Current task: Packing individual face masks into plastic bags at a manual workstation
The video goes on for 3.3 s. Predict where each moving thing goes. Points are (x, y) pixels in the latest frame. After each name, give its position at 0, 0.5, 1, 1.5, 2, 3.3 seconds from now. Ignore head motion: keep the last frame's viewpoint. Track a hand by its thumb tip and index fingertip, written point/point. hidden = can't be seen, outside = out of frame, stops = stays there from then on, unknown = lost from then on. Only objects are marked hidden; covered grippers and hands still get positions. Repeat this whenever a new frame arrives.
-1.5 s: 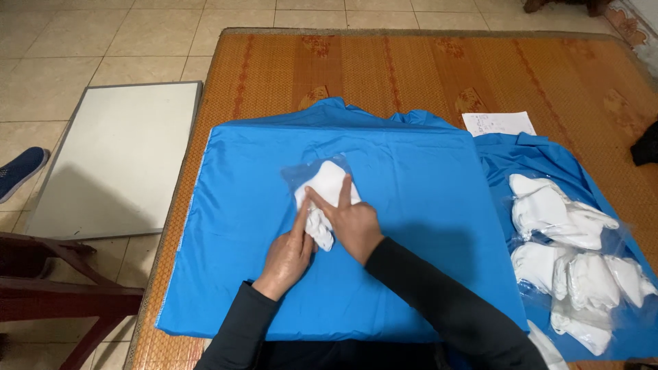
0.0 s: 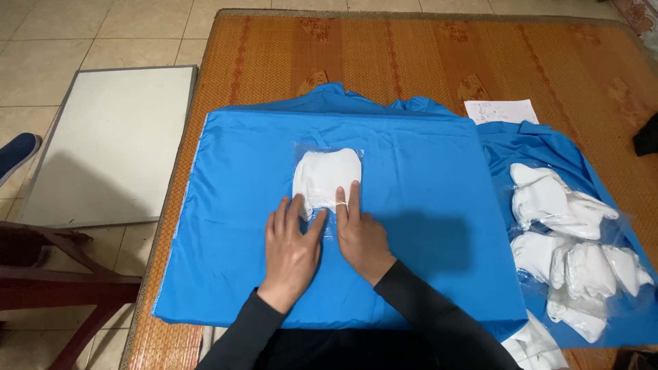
left hand: (315, 232)/(323, 216) (327, 230)/(301, 194) (329, 230)/(326, 185) (316, 211)/(318, 184) (306, 211)/(319, 189) (309, 215)/(302, 213)
right hand: (349, 218)/(341, 188) (349, 223)/(347, 193) (341, 231)/(333, 211) (344, 242)/(332, 220) (345, 266)/(337, 238) (361, 210)/(362, 212)

